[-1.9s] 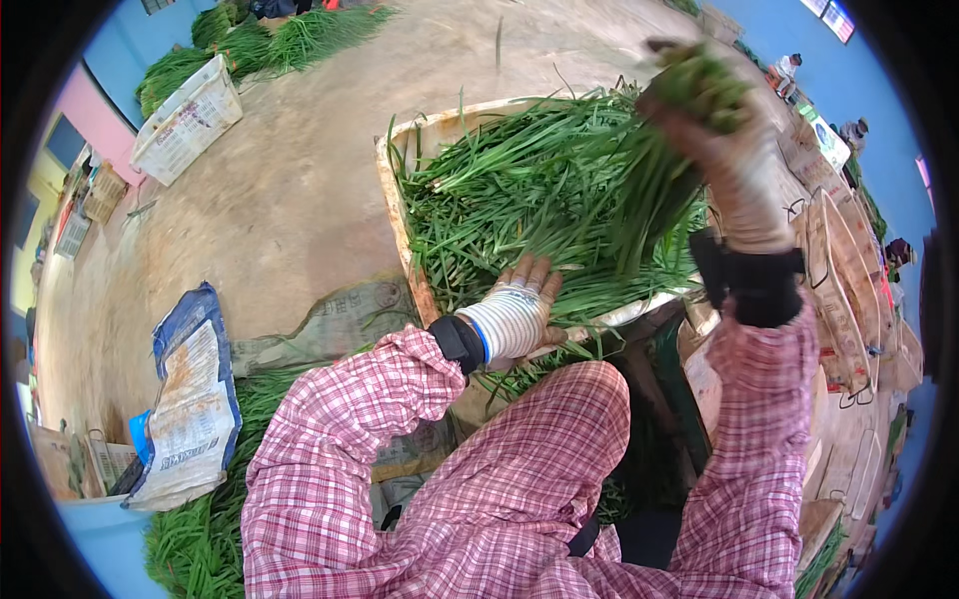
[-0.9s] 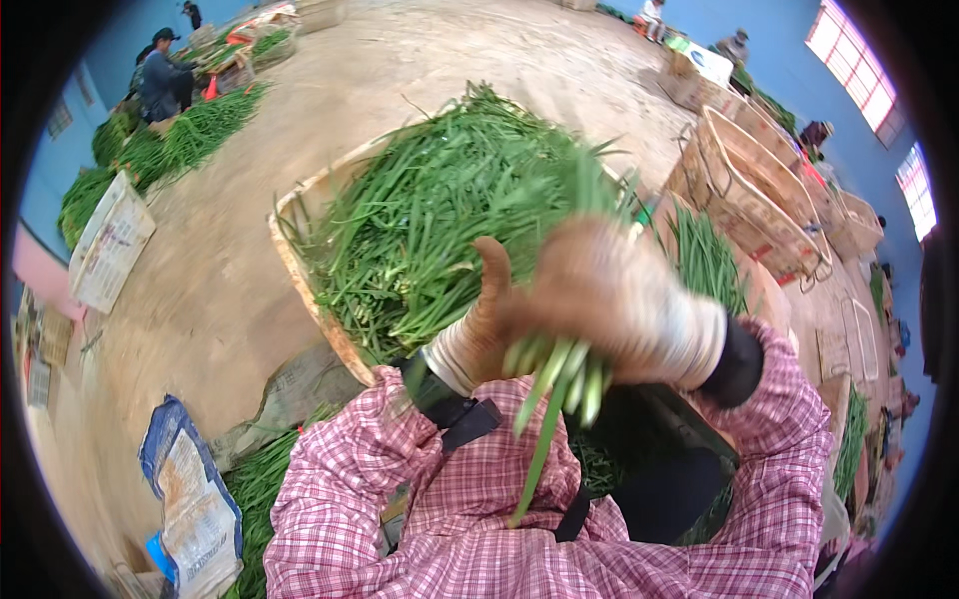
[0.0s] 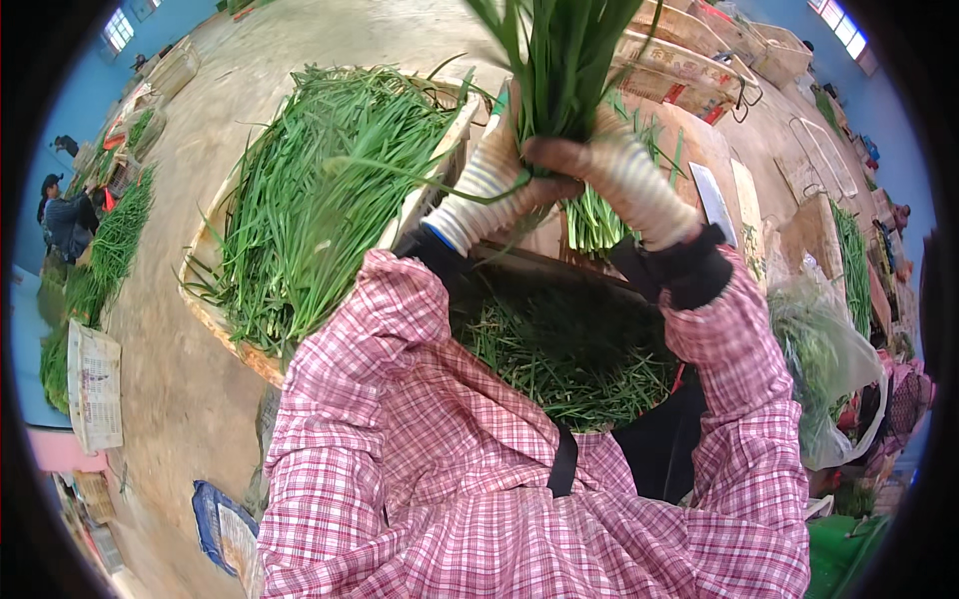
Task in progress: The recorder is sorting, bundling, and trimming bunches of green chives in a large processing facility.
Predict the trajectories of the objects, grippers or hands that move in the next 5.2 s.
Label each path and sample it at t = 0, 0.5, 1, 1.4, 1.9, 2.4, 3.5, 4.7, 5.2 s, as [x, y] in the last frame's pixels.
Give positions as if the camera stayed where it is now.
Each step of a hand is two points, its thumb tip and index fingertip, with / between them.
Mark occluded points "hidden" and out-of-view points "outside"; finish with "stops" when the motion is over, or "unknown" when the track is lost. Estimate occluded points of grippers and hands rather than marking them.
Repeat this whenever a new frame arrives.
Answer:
bunch of green chives: [557, 82] [398, 171] [458, 219] [434, 230] [418, 222] [423, 220] [435, 202] [423, 211] [423, 212]
left hand: [583, 169]/[553, 84] [442, 161]/[435, 128] [460, 192]/[481, 175] [448, 214]/[456, 175] [398, 219]/[411, 165] [398, 207]/[410, 159] [461, 175]/[457, 173] [411, 169]/[435, 169] [393, 167]/[419, 167]
right hand: [522, 148]/[529, 87] [576, 214]/[570, 180] [562, 270]/[566, 241] [562, 334]/[553, 313] [596, 329]/[593, 307] [580, 328]/[582, 322] [583, 309]/[581, 307] [521, 322]/[529, 320] [537, 299]/[548, 295]

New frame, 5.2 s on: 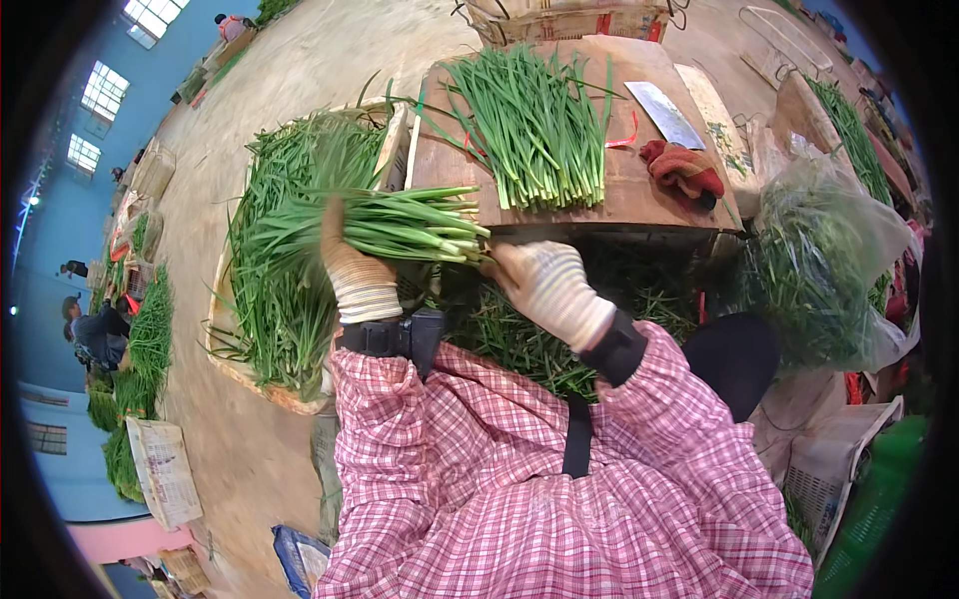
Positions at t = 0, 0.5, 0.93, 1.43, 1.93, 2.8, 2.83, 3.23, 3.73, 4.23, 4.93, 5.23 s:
bunch of green chives: [367, 225] [367, 229] [383, 213] [350, 222] [401, 284] [384, 261] [384, 261] [380, 268] [397, 224] [474, 224] [450, 247] [412, 200]
left hand: [326, 196]/[351, 187] [333, 201]/[357, 188] [348, 193]/[373, 182] [313, 207]/[339, 189] [364, 247]/[396, 230] [360, 242]/[382, 233] [360, 242]/[381, 232] [354, 248]/[381, 232] [437, 221]/[443, 216] [398, 261]/[385, 251] [457, 288]/[507, 247] [450, 204]/[458, 187]
right hand: [497, 269]/[511, 261] [516, 240]/[512, 234] [458, 245]/[451, 251] [612, 258]/[601, 275] [602, 235]/[593, 238] [566, 238]/[558, 209] [554, 241]/[545, 213] [624, 264]/[632, 259] [490, 352]/[491, 264] [526, 318]/[506, 305] [542, 314]/[517, 315] [540, 326]/[526, 329]

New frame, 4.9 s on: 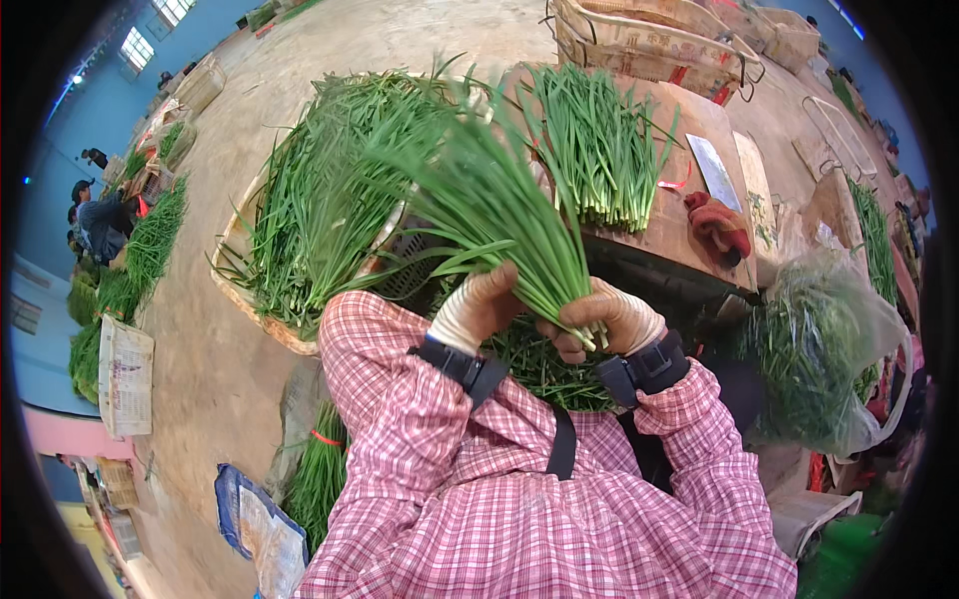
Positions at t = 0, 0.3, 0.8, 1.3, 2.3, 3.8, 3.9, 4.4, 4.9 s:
bunch of green chives: [502, 225] [480, 172] [455, 164] [506, 223] [495, 203] [462, 185] [464, 196] [471, 193] [507, 215]
left hand: [501, 262]/[549, 242] [515, 186]/[523, 174] [510, 183]/[510, 181] [513, 221]/[543, 222] [514, 225]/[546, 210] [515, 214]/[517, 194] [507, 213]/[509, 192] [499, 220]/[505, 186] [511, 233]/[547, 204]
right hand: [571, 307]/[545, 304] [566, 317]/[550, 319] [533, 260]/[558, 213] [554, 264]/[538, 306] [570, 256]/[572, 257] [570, 260]/[575, 263] [589, 267]/[590, 271] [606, 269]/[602, 271] [568, 271]/[558, 268]

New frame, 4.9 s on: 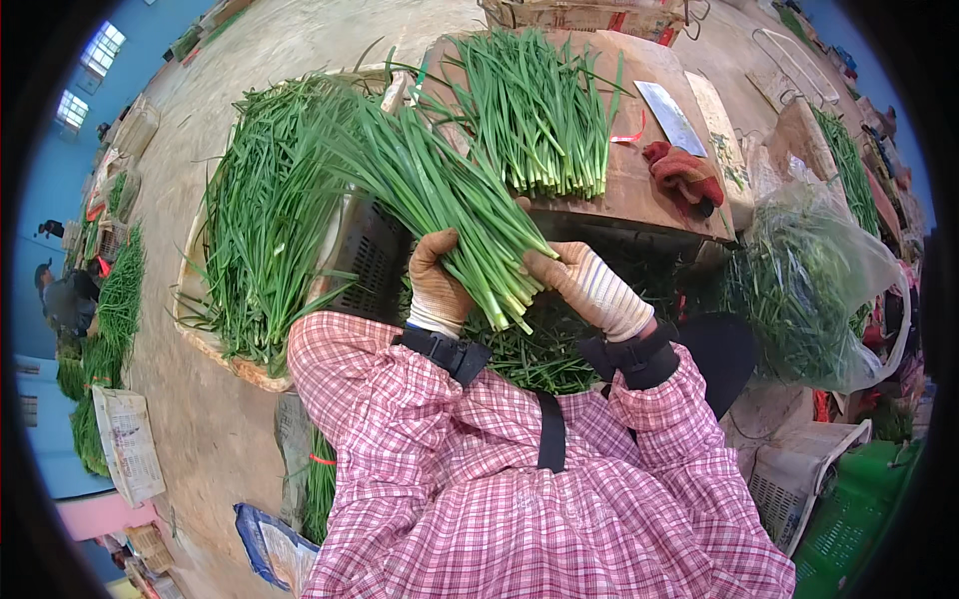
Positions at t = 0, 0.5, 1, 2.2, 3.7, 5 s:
bunch of green chives: [450, 210] [449, 217] [448, 212] [409, 201] [441, 208] [368, 178]
left hand: [455, 231]/[492, 188] [443, 234]/[469, 204] [449, 229]/[472, 204] [437, 215]/[458, 177] [487, 227]/[500, 209] [484, 242]/[467, 197]
right hand: [526, 258]/[515, 255] [543, 243]/[541, 214] [533, 271]/[535, 253] [586, 270]/[592, 233] [584, 251]/[548, 267] [482, 284]/[489, 221]

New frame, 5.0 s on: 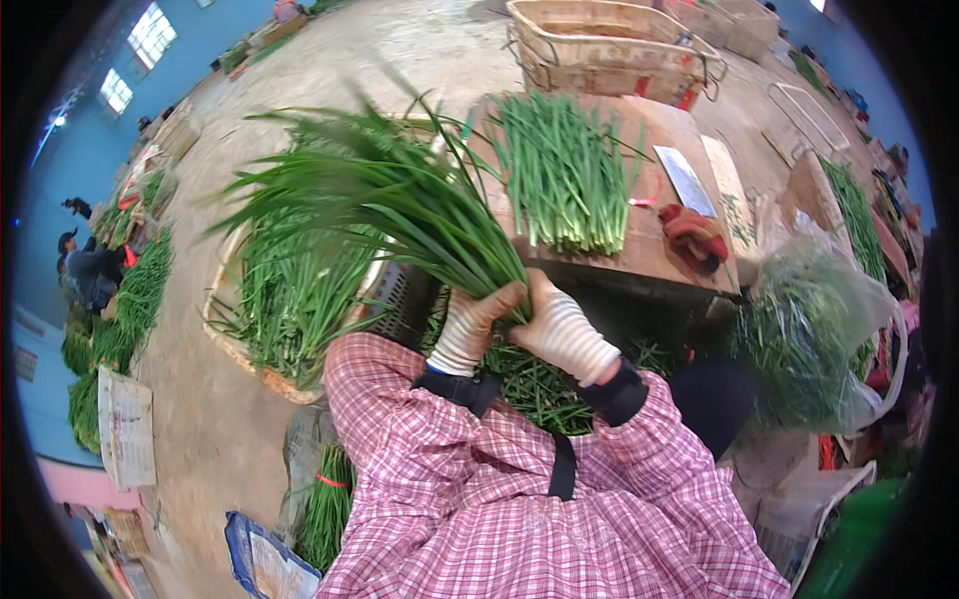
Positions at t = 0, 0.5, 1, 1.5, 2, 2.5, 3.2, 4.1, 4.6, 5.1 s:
bunch of green chives: [420, 217] [444, 240] [603, 132] [597, 176] [601, 175] [601, 175] hidden hidden hidden hidden
left hand: [516, 285]/[503, 244] [536, 276]/[526, 267] [620, 89]/[578, 80] [616, 183]/[619, 187] [615, 185]/[614, 185] [626, 174]/[626, 178] [569, 173]/[544, 172] [340, 353]/[316, 338] [357, 356]/[326, 328] [335, 348]/[311, 330]
right hand: [510, 323]/[520, 268] [534, 338]/[548, 284] [595, 221]/[585, 218] [619, 190]/[588, 224] [635, 210]/[636, 210] [616, 284]/[606, 281] [616, 200]/[621, 195] [330, 283]/[310, 281] [307, 304]/[278, 294] [339, 300]/[320, 295]

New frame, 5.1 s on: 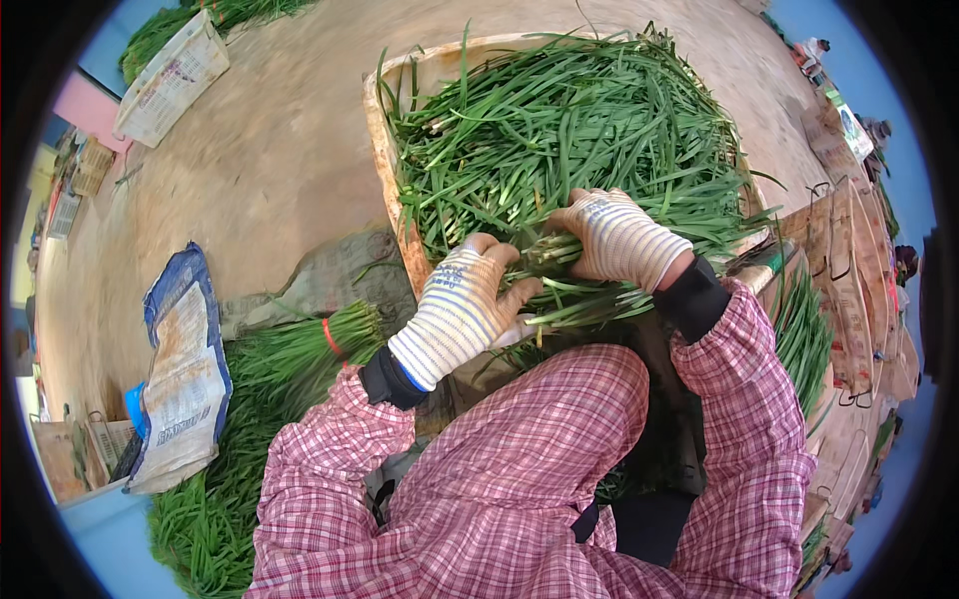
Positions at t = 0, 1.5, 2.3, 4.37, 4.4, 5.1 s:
bunch of green chives: [607, 247] [731, 156] [805, 376] [706, 431] [706, 426] [687, 400]
left hand: [522, 300]/[511, 246] [574, 281]/[566, 202] [785, 237]/[809, 269] [740, 415]/[750, 373] [741, 410]/[750, 368] [727, 379]/[723, 361]
right hand: [574, 260]/[557, 224] [699, 105]/[705, 62] [824, 488]/[850, 451] [688, 509]/[690, 508] [683, 510]/[684, 510] [688, 493]/[675, 489]

